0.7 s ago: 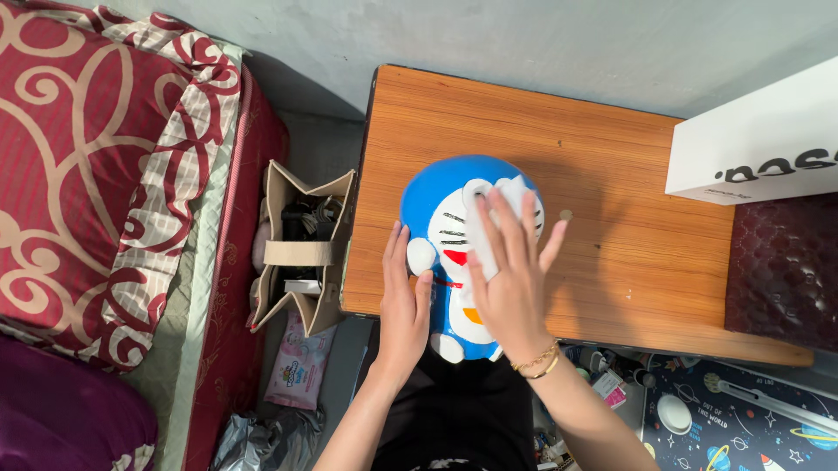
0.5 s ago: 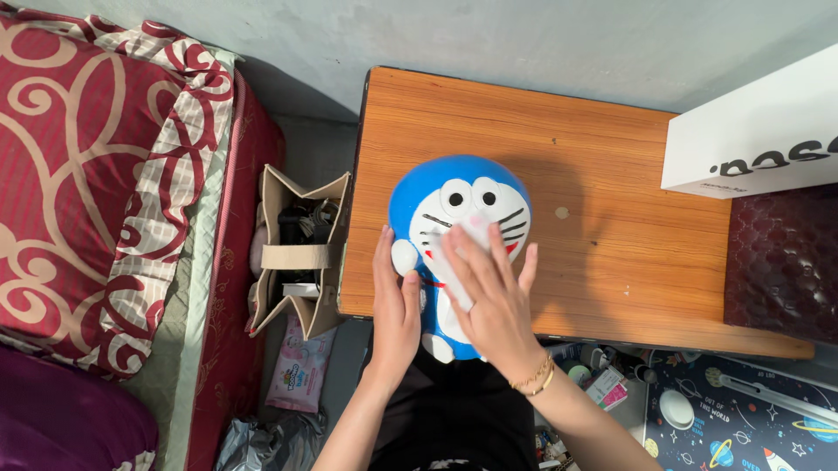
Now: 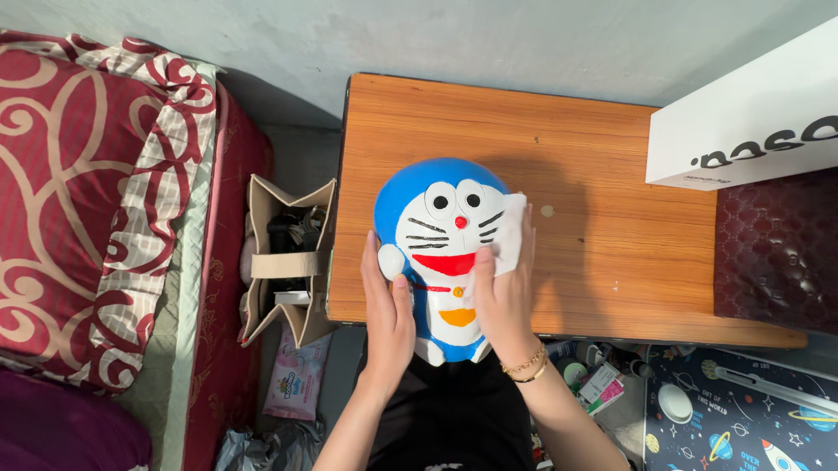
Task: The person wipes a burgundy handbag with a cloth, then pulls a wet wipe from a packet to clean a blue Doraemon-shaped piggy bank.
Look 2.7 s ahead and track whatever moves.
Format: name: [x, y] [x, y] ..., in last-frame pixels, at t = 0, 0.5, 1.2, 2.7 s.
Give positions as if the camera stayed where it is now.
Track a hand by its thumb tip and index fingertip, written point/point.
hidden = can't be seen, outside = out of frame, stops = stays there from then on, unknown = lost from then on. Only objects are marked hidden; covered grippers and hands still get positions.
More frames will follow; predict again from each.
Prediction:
blue Doraemon piggy bank: [443, 253] [437, 254] [445, 251] [457, 244]
white wet wipe: [507, 238] [491, 250] [487, 257] [444, 336]
left hand: [399, 274]/[373, 235] [441, 277]/[401, 234] [422, 292]/[405, 234] [445, 347]/[382, 295]
right hand: [486, 245]/[515, 200] [472, 264]/[500, 212] [463, 276]/[499, 225] [432, 354]/[421, 322]

